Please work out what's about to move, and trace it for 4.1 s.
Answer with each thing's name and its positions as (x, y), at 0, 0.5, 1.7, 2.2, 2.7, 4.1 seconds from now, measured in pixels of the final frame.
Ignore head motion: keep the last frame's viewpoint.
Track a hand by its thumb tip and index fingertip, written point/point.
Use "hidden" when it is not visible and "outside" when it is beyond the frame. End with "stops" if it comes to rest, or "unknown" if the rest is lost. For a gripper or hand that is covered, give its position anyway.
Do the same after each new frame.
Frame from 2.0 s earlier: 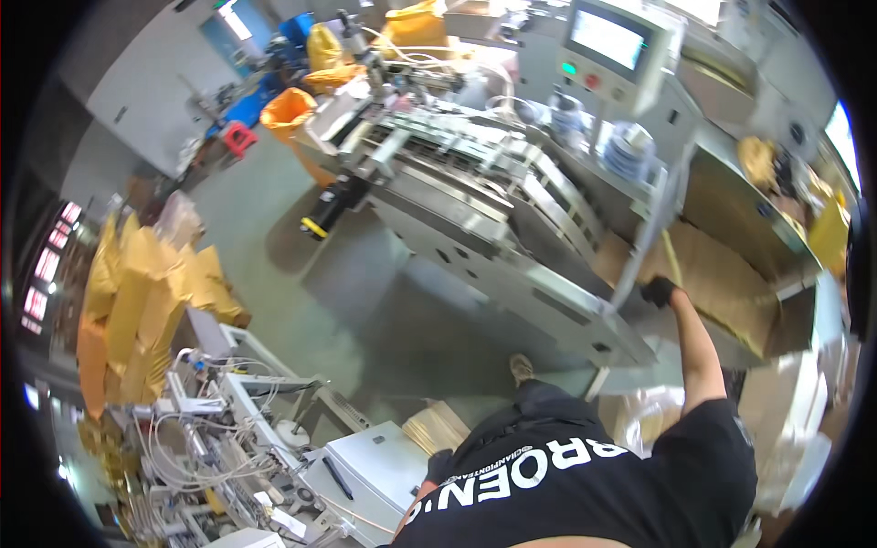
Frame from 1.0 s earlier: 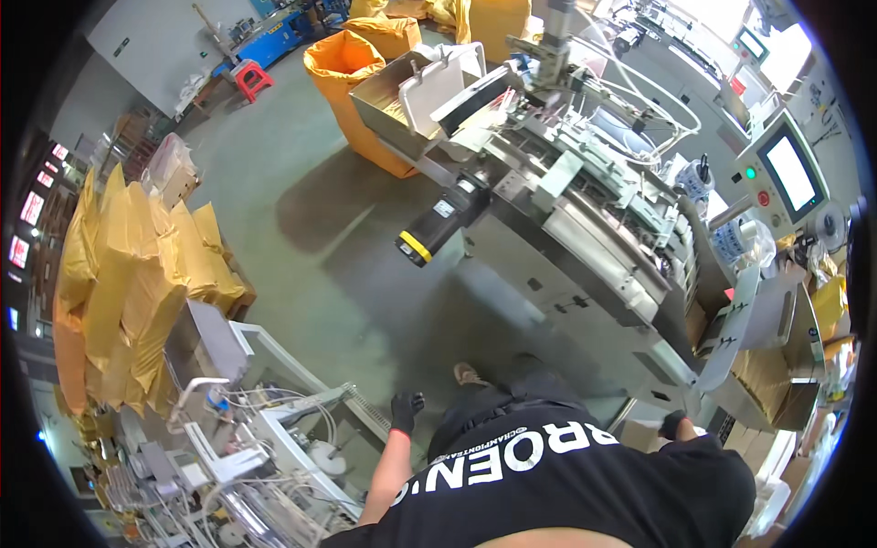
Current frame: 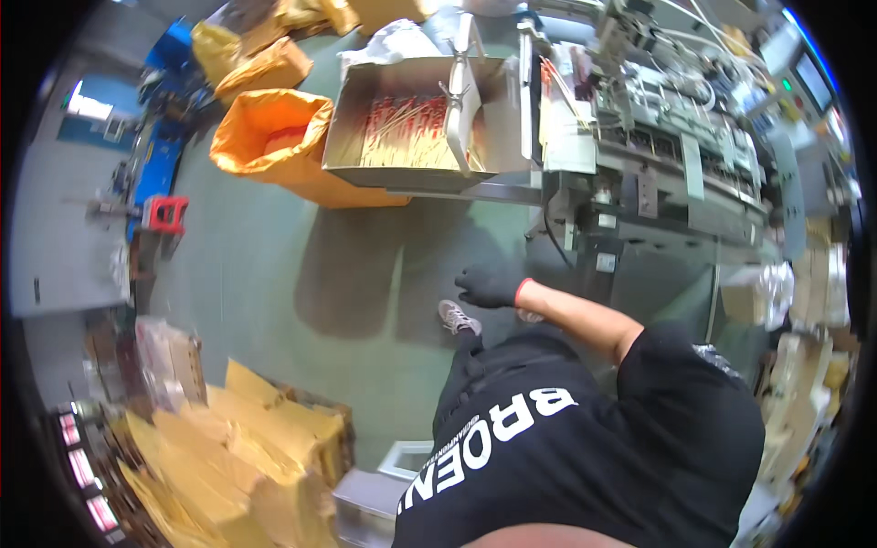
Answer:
red-tipped bamboo chopstick: hidden hidden (531, 170) (554, 149) (572, 152) (391, 61)
left hand: (447, 423)/(442, 417) (342, 301)/(348, 302) (388, 162)/(390, 163) (381, 167)/(383, 170) (374, 174)/(376, 176) (395, 47)/(418, 52)
right hand: (463, 299)/(466, 288) (461, 252)/(467, 247) (532, 174)/(537, 178) (539, 164)/(535, 176) (559, 173)/(575, 158) (375, 104)/(380, 75)

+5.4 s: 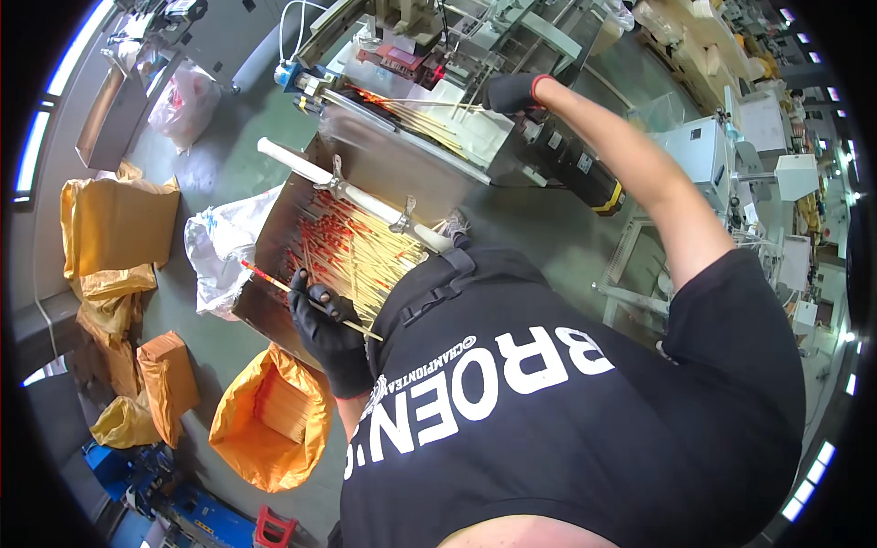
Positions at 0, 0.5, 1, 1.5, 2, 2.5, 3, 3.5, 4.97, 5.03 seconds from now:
red-tipped bamboo chopstick: (311, 300) (307, 306) (304, 299) (307, 313) (306, 307) (310, 307) (299, 317) (345, 263) (300, 303) (299, 302)
red-tipped bamboo chopstick: hidden hidden hidden hidden hidden (506, 93) (556, 176) (383, 264) (335, 288) (334, 287)
left hand: (298, 295)/(304, 275) (294, 305)/(296, 284) (289, 295)/(296, 275) (294, 311)/(299, 292) (295, 304)/(302, 285) (301, 302)/(302, 284) (289, 304)/(290, 282) (388, 271)/(383, 239) (330, 291)/(320, 271) (328, 291)/(321, 271)
right hand: (506, 111)/(505, 110) (516, 128)/(500, 121) (514, 117)/(498, 107) (504, 102)/(512, 105) (512, 111)/(509, 108) (493, 99)/(497, 99) (542, 171)/(533, 170) (418, 279)/(414, 269) (666, 453)/(649, 471) (666, 453)/(646, 475)

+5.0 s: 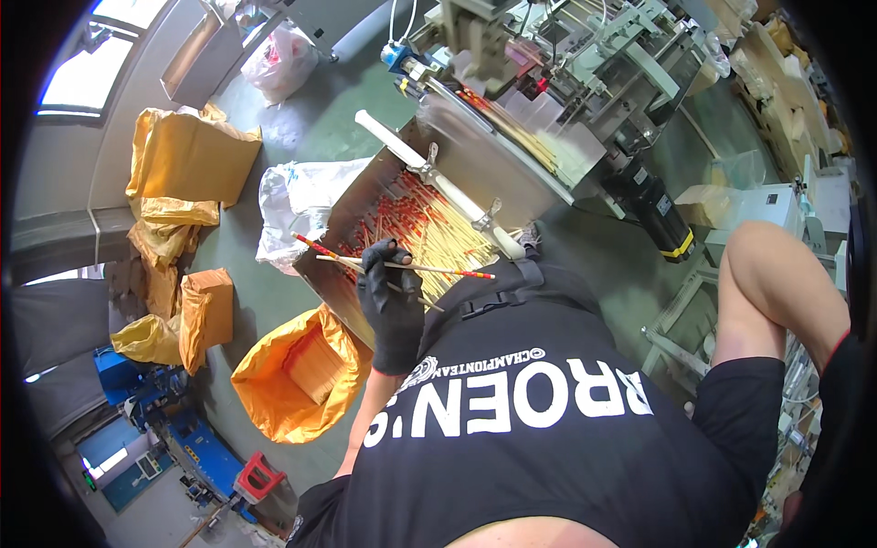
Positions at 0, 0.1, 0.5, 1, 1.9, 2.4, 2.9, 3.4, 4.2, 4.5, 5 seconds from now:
black utility knife: hidden hidden hidden hidden (787, 248) (787, 248) (787, 248) (779, 246) (776, 122) (762, 81) (738, 25)
left hand: (399, 269)/(395, 248) (397, 268)/(396, 248) (348, 264)/(365, 251) (398, 290)/(392, 269) (492, 258)/(494, 252) (621, 252)/(634, 246) (701, 186)/(693, 196) (745, 177)/(743, 191) (763, 124)/(756, 118) (752, 82)/(746, 79) (728, 33)/(722, 32)
right hand: (670, 497)/(652, 506) (670, 497)/(649, 508) (665, 495)/(637, 505) (630, 200)/(605, 176) (630, 300)/(632, 290) (720, 279)/(720, 269) (760, 259)/(758, 257) (766, 247)/(777, 246) (765, 134)/(753, 129) (751, 93)/(738, 95) (729, 40)/(726, 51)

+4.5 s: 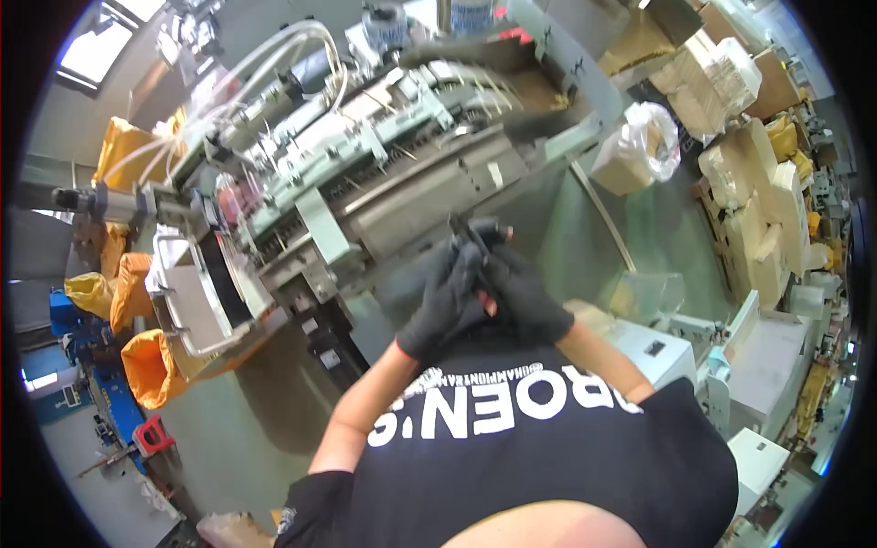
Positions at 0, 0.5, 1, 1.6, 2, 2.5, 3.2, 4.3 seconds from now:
black utility knife: (474, 252) (501, 125) (497, 93) (390, 169) (301, 293) (302, 441) (239, 436) (238, 336)
left hand: (473, 247)/(494, 231) (491, 143)/(506, 137) (484, 115)/(471, 108) (408, 172)/(387, 158) (330, 289)/(330, 267) (315, 427)/(310, 404) (253, 422)/(260, 406) (251, 282)/(259, 276)
right hand: (487, 259)/(465, 258) (504, 155)/(490, 176) outside (434, 188)/(402, 191) (332, 289)/(326, 290) (326, 422)/(319, 414) (257, 420)/(259, 416) (259, 324)/(268, 322)

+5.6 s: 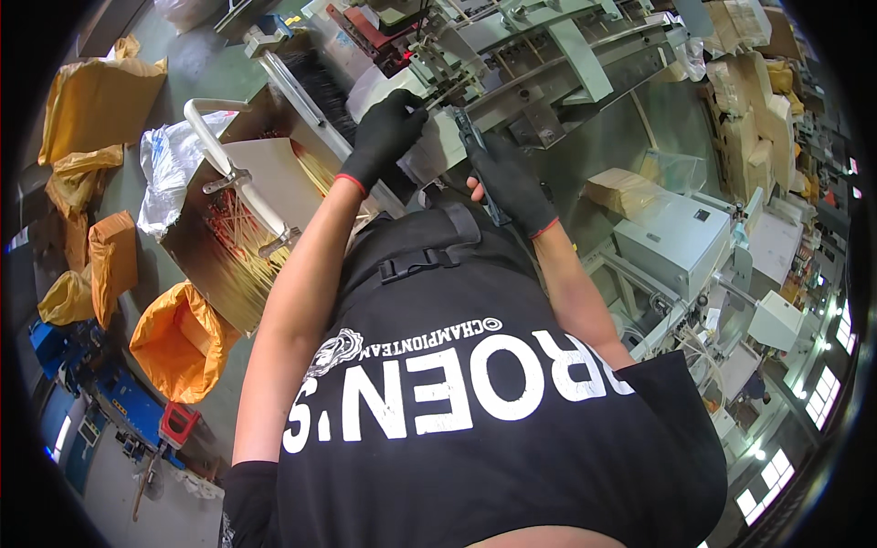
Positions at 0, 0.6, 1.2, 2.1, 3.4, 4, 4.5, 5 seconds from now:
black utility knife: (480, 164) (475, 160) (476, 159) (473, 162) (477, 159) (465, 156) stops
left hand: (421, 114)/(415, 105) (422, 109)/(420, 109) (400, 99)/(406, 100) (433, 116)/(424, 109) (432, 100)/(427, 105) (435, 105)/(425, 100) (434, 103)/(427, 97) (429, 111)/(426, 109)
right hand: (473, 146)/(467, 150) (467, 141)/(466, 150) (471, 143)/(467, 148) (469, 151)/(465, 151) (472, 144)/(470, 156) (457, 139)/(456, 150) (454, 136)/(449, 144) (450, 139)/(450, 148)

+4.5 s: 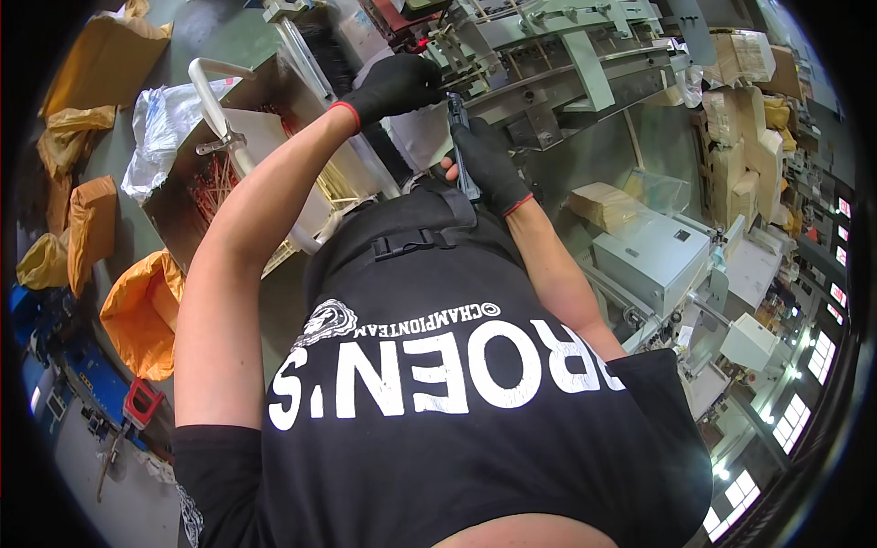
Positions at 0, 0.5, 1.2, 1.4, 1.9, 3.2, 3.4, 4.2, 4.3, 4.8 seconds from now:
black utility knife: (462, 145) (459, 149) (457, 150) (455, 148) (453, 147) (445, 148) (444, 147) (470, 177) (480, 190) (583, 291)
left hand: (440, 93)/(434, 86) (435, 100)/(431, 98) (437, 96)/(432, 93) (437, 97)/(431, 93) (436, 96)/(431, 92) (439, 96)/(428, 92) (441, 94)/(427, 92) (417, 76)/(403, 76) (413, 82)/(402, 76) (554, 293)/(555, 285)
right hand: (458, 126)/(451, 134) (453, 129)/(450, 138) (452, 128)/(450, 133) (452, 128)/(449, 134) (449, 131)/(447, 134) (442, 126)/(438, 135) (443, 123)/(438, 136) (474, 160)/(456, 161) (489, 179)/(467, 175) (600, 278)/(577, 284)

